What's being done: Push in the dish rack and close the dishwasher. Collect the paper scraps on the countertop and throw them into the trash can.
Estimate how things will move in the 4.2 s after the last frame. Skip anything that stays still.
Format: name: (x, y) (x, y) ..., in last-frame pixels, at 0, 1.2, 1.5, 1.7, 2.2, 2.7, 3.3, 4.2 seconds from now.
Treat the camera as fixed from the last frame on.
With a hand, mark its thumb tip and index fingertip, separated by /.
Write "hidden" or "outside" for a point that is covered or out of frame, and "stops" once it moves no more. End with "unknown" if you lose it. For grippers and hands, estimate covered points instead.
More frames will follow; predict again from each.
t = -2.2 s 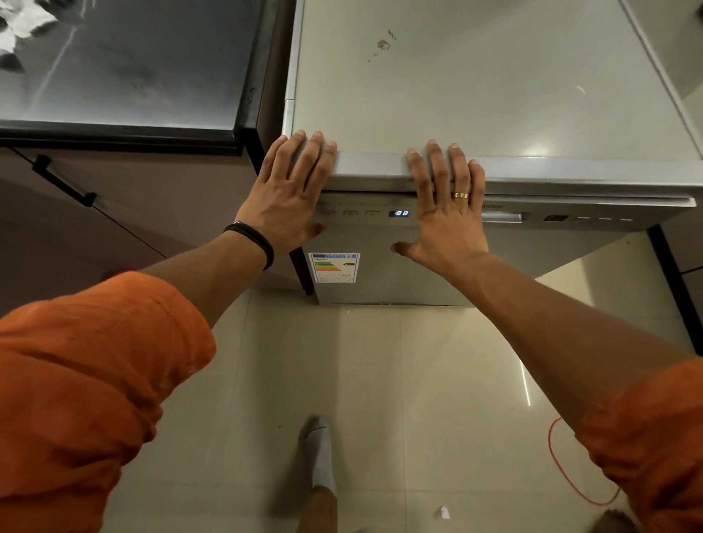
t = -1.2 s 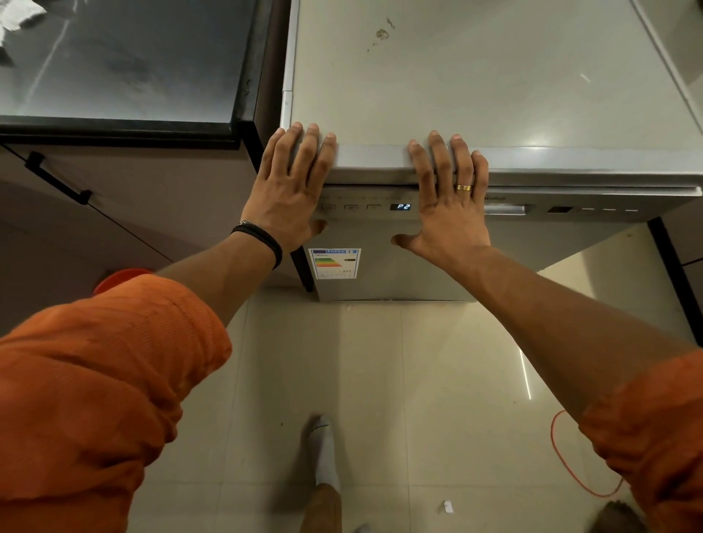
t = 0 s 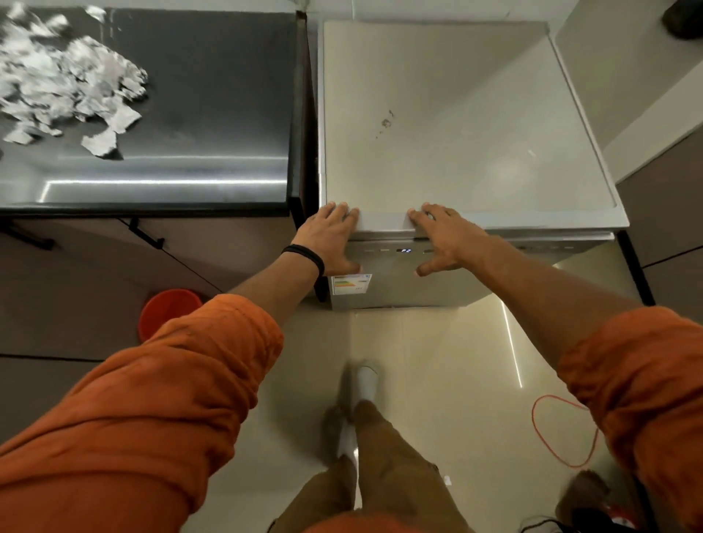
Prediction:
handful of white paper scraps: (100, 143) (100, 143) (100, 143) (91, 143) outside outside outside outside
left hand: (362, 268)/(355, 207) (14, 118)/(51, 127) outside/(25, 137) outside/(26, 132) outside outside outside outside
right hand: (414, 275)/(414, 209) (102, 150)/(101, 147) (102, 153)/(87, 138) (97, 140)/(97, 142) outside outside outside outside

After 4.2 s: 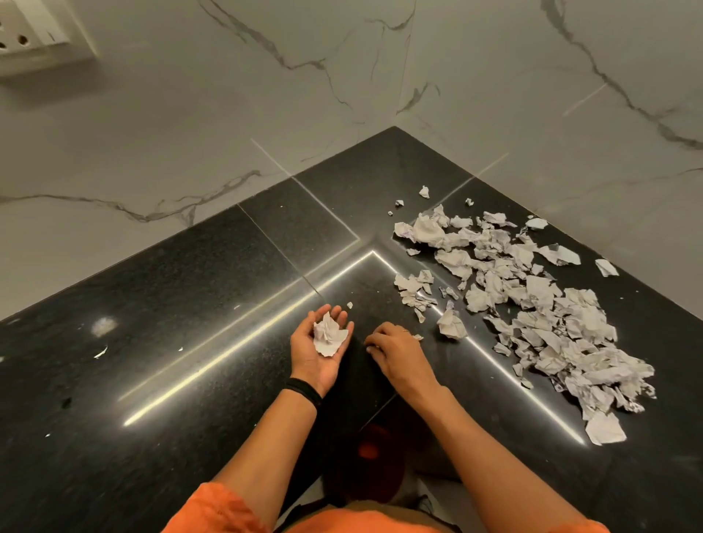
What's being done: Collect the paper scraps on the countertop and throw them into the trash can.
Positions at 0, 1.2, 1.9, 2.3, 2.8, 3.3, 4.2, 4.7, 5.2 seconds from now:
handful of white paper scraps: (328, 335) (341, 318) (383, 318) (389, 319) (386, 319) (371, 313) (371, 297) (371, 294) (386, 288)
left hand: (320, 312)/(333, 308) (330, 295)/(346, 292) (373, 293)/(391, 292) (382, 295)/(398, 293) (380, 294)/(394, 292) (363, 291)/(379, 288) (362, 275)/(378, 272) (363, 272)/(379, 269) (379, 267)/(396, 265)
right hand: (368, 348)/(364, 342) (345, 305)/(341, 297) (412, 333)/(410, 326) (425, 309)/(423, 301) (398, 301)/(396, 296) (407, 305)/(401, 301) (403, 282)/(404, 280) (408, 295)/(404, 286) (402, 268)/(402, 265)

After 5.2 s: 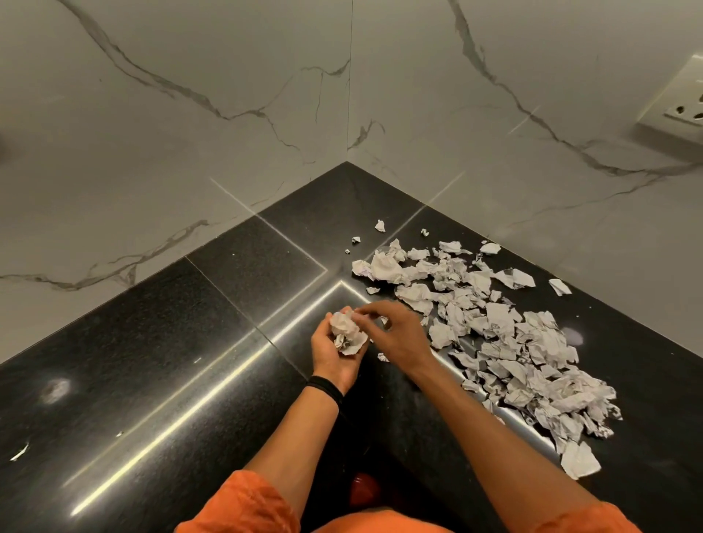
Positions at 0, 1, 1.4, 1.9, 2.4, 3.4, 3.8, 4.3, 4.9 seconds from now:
handful of white paper scraps: (347, 334) (346, 337) (349, 340) (353, 338) (349, 346) (390, 358) (386, 351) (379, 356) (376, 355)
left hand: (336, 314)/(354, 309) (334, 315)/(352, 310) (336, 318)/(353, 315) (339, 318)/(359, 313) (333, 325)/(353, 319) (380, 332)/(399, 333) (377, 331)/(397, 327) (365, 334)/(391, 333) (364, 332)/(390, 329)
right hand: (358, 317)/(357, 313) (394, 319)/(392, 305) (390, 315)/(390, 311) (391, 342)/(387, 327) (392, 329)/(392, 325) (424, 354)/(430, 327) (427, 346)/(424, 333) (419, 342)/(418, 335) (432, 337)/(427, 325)

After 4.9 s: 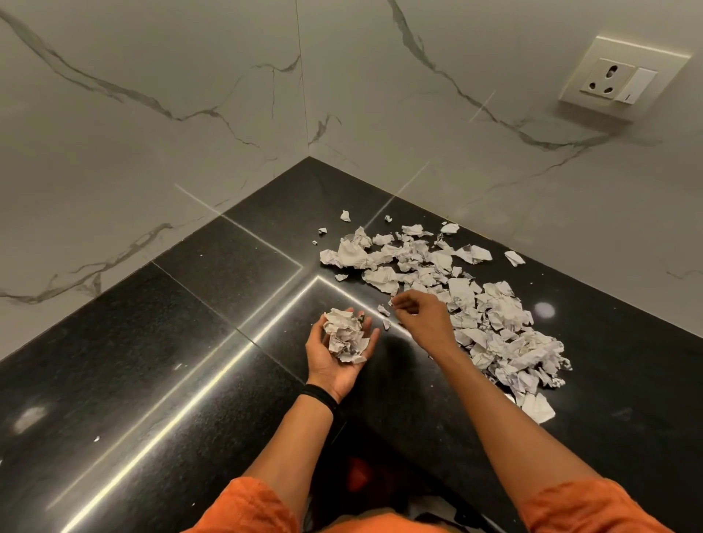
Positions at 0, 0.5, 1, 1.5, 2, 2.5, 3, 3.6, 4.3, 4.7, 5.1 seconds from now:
handful of white paper scraps: (345, 335) (340, 335) (344, 329) (335, 321) (303, 303) (307, 289) (290, 282) (303, 278) (296, 266) (286, 263) (292, 269)
left hand: (331, 314)/(357, 310) (326, 313)/(351, 310) (330, 309)/(354, 306) (322, 303)/(346, 298) (287, 287)/(308, 282) (293, 274)/(314, 269) (274, 269)/(295, 263) (290, 268)/(312, 261) (280, 255)/(299, 246) (266, 249)/(285, 243) (275, 256)/(293, 248)
right hand: (397, 313)/(391, 303) (380, 314)/(376, 309) (385, 308)/(381, 298) (345, 305)/(346, 302) (344, 275)/(336, 273) (316, 269)/(315, 267) (326, 264)/(328, 267) (299, 281)/(299, 265) (316, 235)/(310, 225) (318, 251)/(314, 252) (303, 248)/(295, 243)

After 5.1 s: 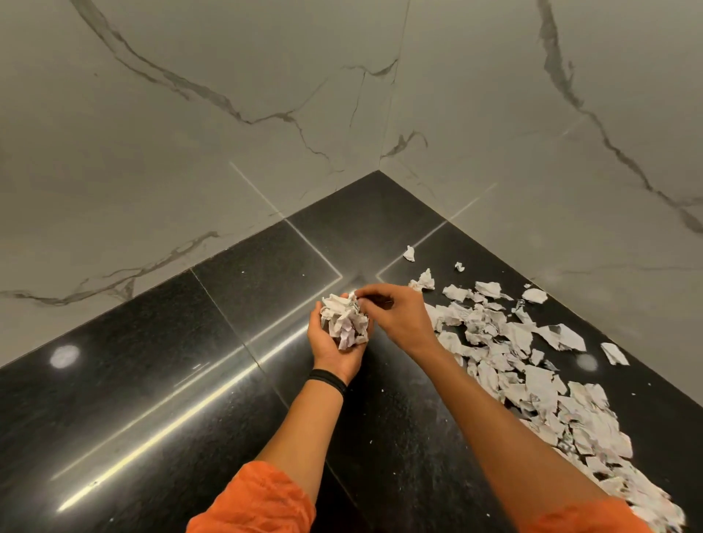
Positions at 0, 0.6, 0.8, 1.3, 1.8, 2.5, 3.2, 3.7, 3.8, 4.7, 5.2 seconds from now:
handful of white paper scraps: (344, 320) (360, 305) (360, 303) (377, 309) (394, 304) (376, 304) (383, 315) (386, 313) (386, 313) (375, 389) outside
left hand: (326, 300)/(350, 294) (347, 277)/(370, 272) (348, 271)/(371, 266) (371, 284)/(396, 280) (394, 278)/(421, 276) (383, 270)/(408, 269) (378, 302)/(409, 300) (375, 309)/(412, 309) (376, 308)/(411, 306) (367, 443)/(393, 429) outside
right hand: (363, 302)/(356, 296) (409, 261)/(404, 250) (414, 261)/(406, 256) (405, 284)/(404, 281) (456, 274)/(450, 269) (433, 282)/(421, 257) (402, 318)/(403, 303) (387, 344)/(396, 314) (401, 329)/(403, 310) (364, 472)/(377, 443) outside

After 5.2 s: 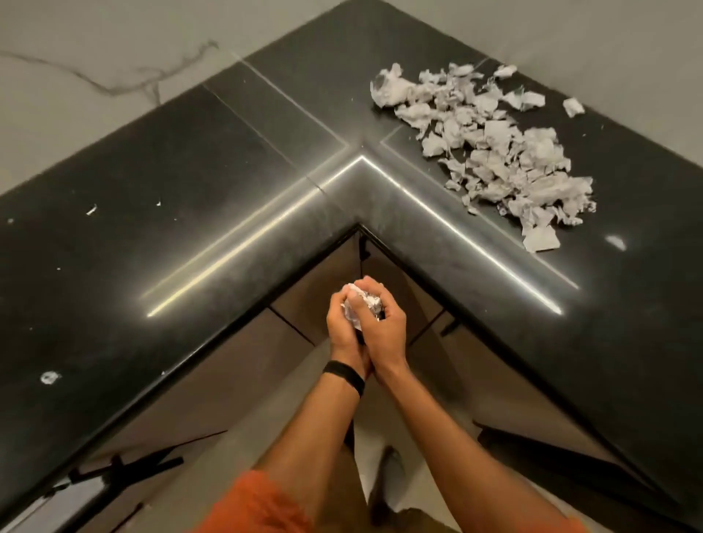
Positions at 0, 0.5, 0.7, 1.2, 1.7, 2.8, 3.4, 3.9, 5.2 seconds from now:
handful of white paper scraps: (361, 304) (363, 341) (365, 342) (365, 335) stops
large crumpled white paper scrap: (390, 88) (390, 88) (390, 88) (390, 88) (390, 88) (390, 88) (384, 85) (356, 87) (354, 94)
left hand: (352, 290)/(374, 287) (349, 327)/(361, 331) (345, 329)/(359, 329) (342, 333)/(352, 333) (328, 322)/(355, 320) (330, 101)/(353, 111) (342, 69)/(361, 79) (337, 72)/(360, 87) (341, 75)/(370, 79)
right hand: (350, 295)/(354, 287) (359, 331)/(361, 329) (370, 332)/(364, 331) (366, 334)/(362, 334) (374, 333)/(365, 324) (353, 128)/(350, 119) (381, 105)/(394, 83) (359, 101)/(367, 84) (359, 82)/(359, 75)

